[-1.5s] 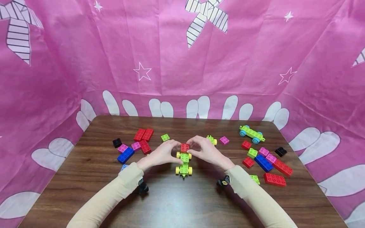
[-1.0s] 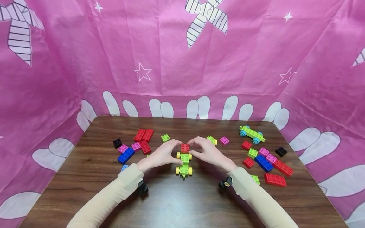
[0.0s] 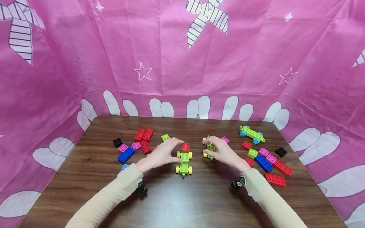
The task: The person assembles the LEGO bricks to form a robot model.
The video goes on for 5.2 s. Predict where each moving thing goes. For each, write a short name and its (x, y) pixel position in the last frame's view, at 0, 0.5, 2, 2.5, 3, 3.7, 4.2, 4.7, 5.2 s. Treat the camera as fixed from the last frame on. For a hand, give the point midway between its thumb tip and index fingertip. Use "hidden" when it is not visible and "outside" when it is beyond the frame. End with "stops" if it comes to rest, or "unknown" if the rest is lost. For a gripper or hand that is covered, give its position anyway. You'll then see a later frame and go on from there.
green toy car with yellow wheels and red brick on top: (185, 160) (184, 157) (185, 146) (186, 143) (186, 140) (187, 138) stops
green car base with yellow wheels: (210, 148) (210, 148) (209, 150) (210, 150) (209, 151) (210, 154) (209, 154) (206, 157) (201, 161)
left hand: (187, 153) (187, 151) (188, 140) (189, 136) (189, 133) (190, 132) (191, 141) (194, 157) (195, 162)
right hand: (206, 149) (212, 149) (215, 152) (217, 152) (217, 153) (219, 156) (218, 157) (214, 161) (210, 166)

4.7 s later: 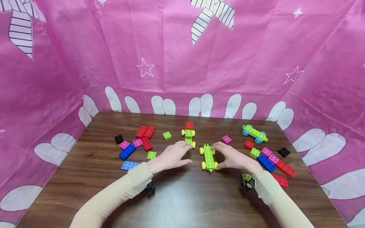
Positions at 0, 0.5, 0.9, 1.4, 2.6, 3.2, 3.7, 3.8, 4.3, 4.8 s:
green car base with yellow wheels: (209, 158) (204, 162) (200, 165) (198, 164) (198, 164) (198, 165) (198, 165) (198, 165) (198, 164) hidden
left hand: (196, 156) (196, 161) (197, 164) stops
right hand: (216, 160) (212, 165) (208, 167) (206, 168) (219, 146) (230, 139) (230, 141) (230, 142) (231, 145) (230, 147)

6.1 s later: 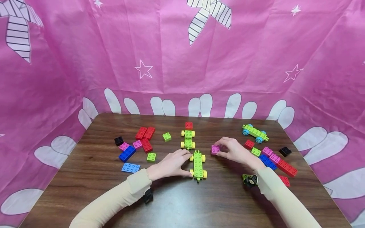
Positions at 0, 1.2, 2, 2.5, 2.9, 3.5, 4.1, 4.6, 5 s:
pink square brick: (215, 149) (205, 156) (202, 157) (201, 158) (200, 158) stops
right hand: (220, 152) (209, 159) (206, 161) (204, 162) (203, 162) stops

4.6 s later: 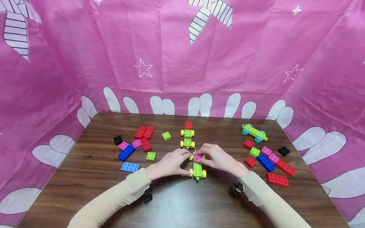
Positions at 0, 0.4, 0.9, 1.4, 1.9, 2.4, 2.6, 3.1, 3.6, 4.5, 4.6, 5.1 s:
right hand: (201, 160) (201, 160) (201, 160) (201, 161) (203, 159) (203, 159) (203, 160) (205, 159) (215, 157) (238, 173) (240, 176) (245, 180)

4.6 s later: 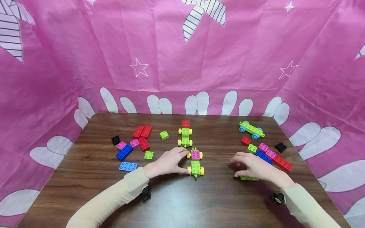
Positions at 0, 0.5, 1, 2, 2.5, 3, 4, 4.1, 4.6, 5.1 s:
long lime green brick: (249, 178) (245, 175) (232, 170) (223, 165) (220, 163) (213, 157) (203, 155) (203, 155) (199, 155) (198, 155)
right hand: (237, 172) (242, 176) (229, 167) (228, 168) (224, 165) (217, 160) (207, 158) (206, 158) (203, 158) (202, 159)

